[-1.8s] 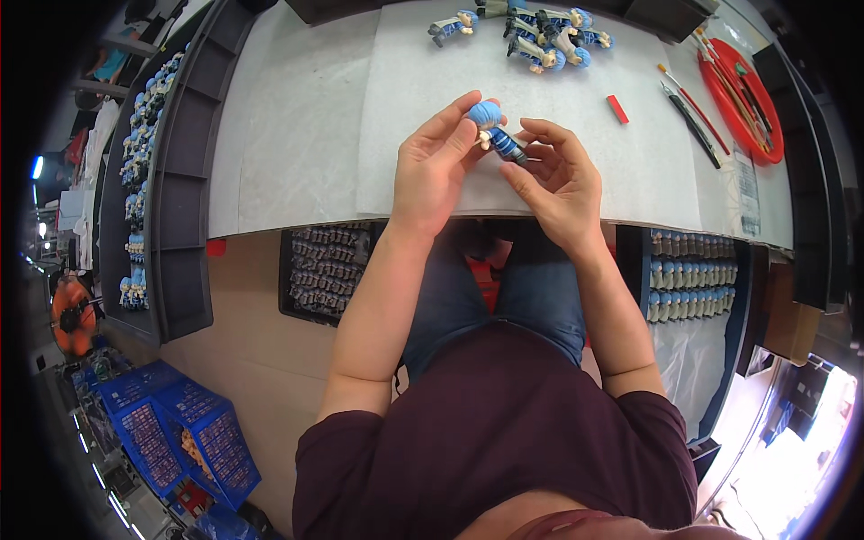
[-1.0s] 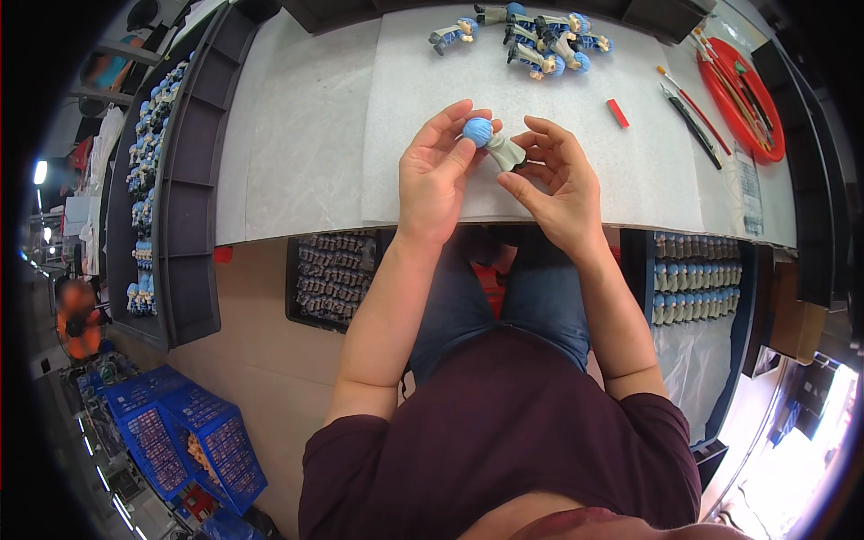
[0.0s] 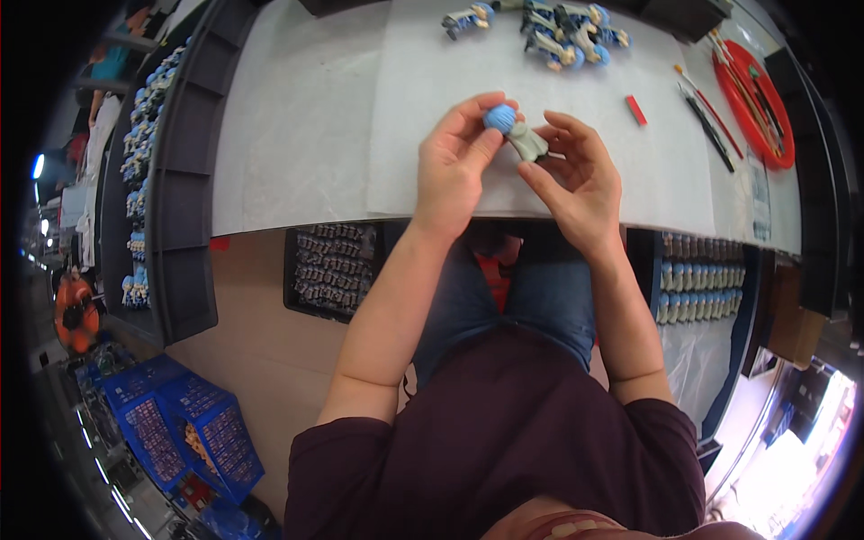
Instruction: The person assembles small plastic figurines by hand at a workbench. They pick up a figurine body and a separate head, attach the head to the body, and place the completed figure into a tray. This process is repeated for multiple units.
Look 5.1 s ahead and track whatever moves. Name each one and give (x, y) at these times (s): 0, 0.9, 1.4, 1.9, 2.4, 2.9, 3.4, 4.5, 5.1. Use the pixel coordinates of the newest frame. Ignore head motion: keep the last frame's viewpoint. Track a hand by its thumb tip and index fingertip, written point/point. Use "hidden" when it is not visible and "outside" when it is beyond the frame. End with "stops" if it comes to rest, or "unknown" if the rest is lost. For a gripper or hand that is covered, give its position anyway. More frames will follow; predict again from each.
blue-haired figurine: (516, 132) (529, 149) (632, 196) (684, 341) (661, 336) hidden hidden hidden hidden
blue-haired figurine: (555, 51) (555, 51) (555, 51) (555, 51) (555, 51) (555, 51) (549, 58) (508, 133) (517, 130)
left hand: (494, 129)/(495, 94) (497, 131)/(505, 103) (473, 146)/(484, 145) (468, 129)/(475, 129) (472, 136)/(478, 134) (523, 157)/(525, 149) (521, 148)/(524, 128) (475, 109)/(490, 93) (491, 129)/(484, 85)
right hand: (521, 166)/(541, 115) (523, 164)/(531, 132) (602, 207)/(638, 182) (657, 343)/(665, 338) (642, 339)/(645, 333) (670, 172)/(678, 152) (548, 73)/(535, 46) (519, 171)/(521, 132) (527, 166)/(542, 111)

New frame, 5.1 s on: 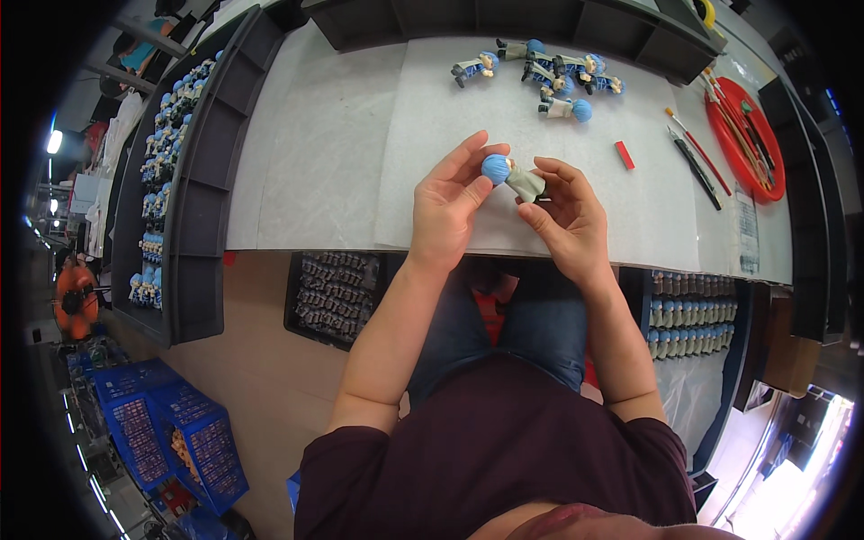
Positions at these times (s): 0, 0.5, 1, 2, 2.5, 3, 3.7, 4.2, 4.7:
blue-haired figurine: (513, 177) (513, 178) (512, 179) (706, 291) (648, 375) (661, 370) hidden hidden hidden
blue-haired figurine: (566, 109) (566, 109) (566, 109) (566, 109) (566, 109) (566, 109) (537, 147) (505, 180) (505, 183)
left hand: (490, 176)/(486, 134) (489, 179)/(485, 134) (488, 180)/(486, 136) (443, 181)/(465, 150) (443, 170)/(465, 152) (489, 190)/(499, 169) (491, 168)/(510, 154) (472, 157)/(490, 140) (473, 157)/(491, 142)
right hand: (521, 210)/(537, 159) (521, 209)/(538, 160) (518, 210)/(536, 160) (687, 299)/(702, 276) (641, 383)/(647, 384) (688, 338)/(693, 331) (534, 157)/(536, 125) (533, 199)/(520, 182) (514, 216)/(523, 169)

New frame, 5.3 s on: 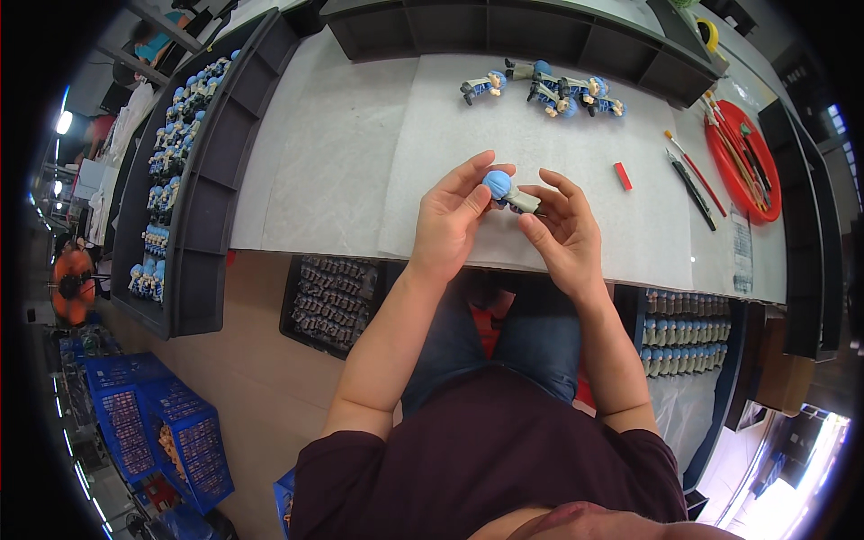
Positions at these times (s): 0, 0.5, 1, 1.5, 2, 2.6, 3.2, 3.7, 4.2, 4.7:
blue-haired figurine: (510, 193) (512, 197) (516, 206) (504, 197) (502, 193) (502, 194) (502, 193) (503, 192) (655, 275) (642, 393)
left hand: (487, 186)/(493, 154) (487, 191)/(490, 150) (487, 184)/(506, 163) (484, 178)/(495, 164) (474, 174)/(491, 157) (473, 181)/(489, 153) (473, 177)/(489, 152) (475, 178)/(485, 155) (461, 175)/(475, 160) (464, 169)/(473, 158)
right hand: (518, 223)/(541, 172) (517, 225)/(542, 174) (546, 200)/(531, 190) (530, 214)/(527, 192) (520, 225)/(531, 188) (518, 226)/(533, 186) (518, 225)/(533, 185) (516, 226)/(531, 186) (645, 297)/(668, 284) (640, 400)/(641, 400)

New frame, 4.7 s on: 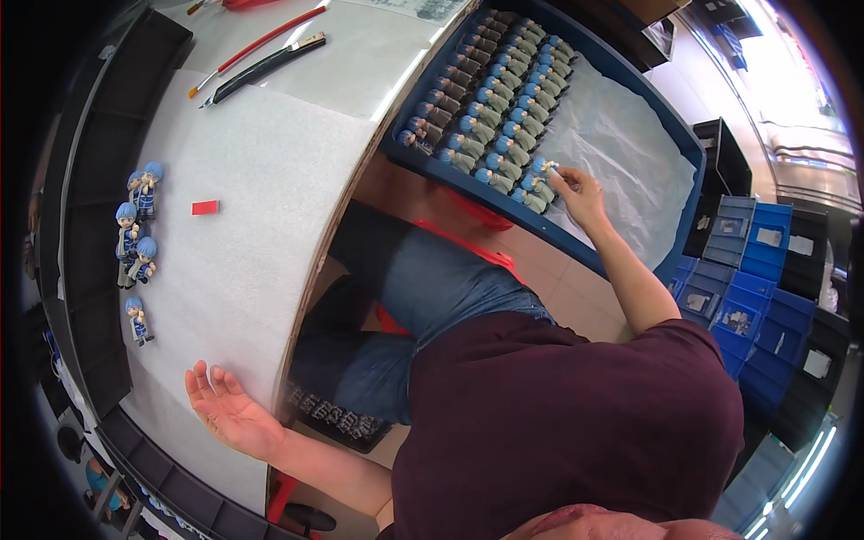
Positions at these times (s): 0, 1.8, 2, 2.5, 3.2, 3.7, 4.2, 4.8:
left hand: (193, 404)/(191, 369) (176, 290)/(162, 290) (177, 294)/(163, 295) (175, 297)/(163, 297) (175, 303)/(164, 303) (165, 291)/(155, 290) (160, 328)/(144, 325) (163, 333)/(145, 325)
right hand: (553, 179)/(558, 173) outside outside outside outside outside outside outside

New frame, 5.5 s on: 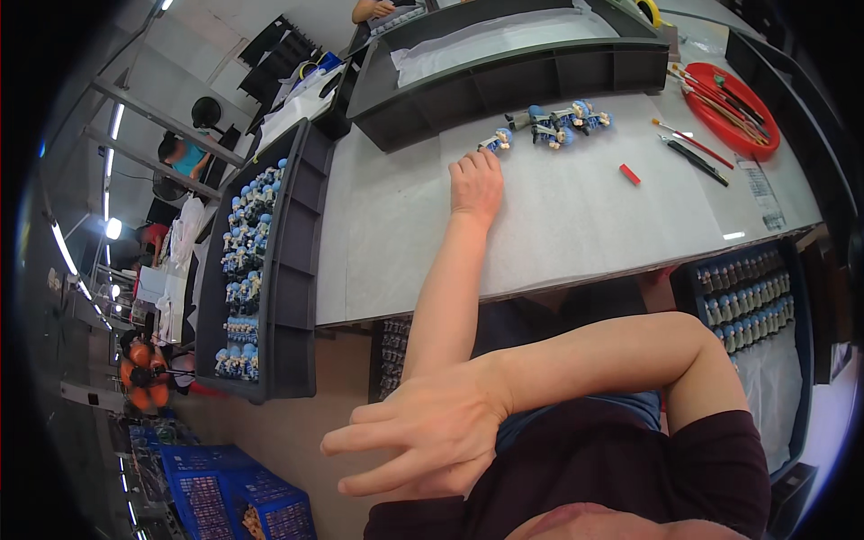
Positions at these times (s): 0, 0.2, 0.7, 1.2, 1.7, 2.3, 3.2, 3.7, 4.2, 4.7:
right hand: (429, 488)/(351, 480) (433, 470)/(355, 453) (426, 478)/(352, 467) (420, 476)/(353, 466) (420, 477)/(355, 467) (431, 472)/(354, 457) (432, 463)/(354, 456) (441, 473)/(360, 464) (435, 479)/(358, 471) (426, 460)/(346, 439)

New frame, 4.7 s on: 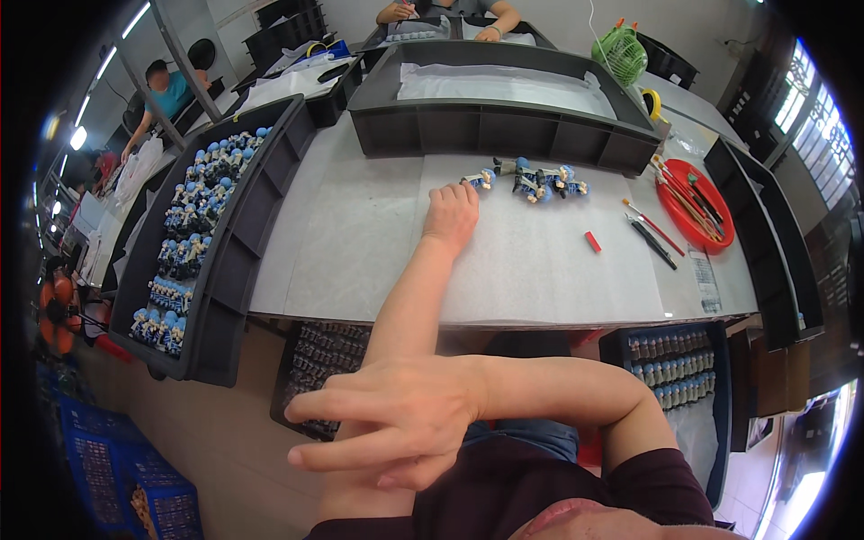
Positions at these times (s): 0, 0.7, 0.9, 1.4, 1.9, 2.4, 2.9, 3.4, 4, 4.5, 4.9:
blue-haired figurine: (479, 180) (479, 180) (479, 180) (476, 180) (499, 177) stops
small red block: (593, 242) (593, 242) (593, 242) (591, 239) (625, 232) stops
left hand: (459, 203)/(460, 184) (455, 204)/(459, 184) (459, 204)/(463, 184) (446, 198)/(455, 169) (491, 188)/(494, 163) (509, 168)/(496, 157) stops
right hand: (385, 478)/(301, 448) (390, 430)/(327, 393) (480, 300)/(467, 268) (599, 251)/(595, 230) (593, 261)/(595, 240) (578, 269)/(580, 252) (572, 278)/(574, 248) (592, 260)/(603, 239) (596, 268)/(611, 243) (566, 272)/(569, 257) (566, 273)/(568, 260)

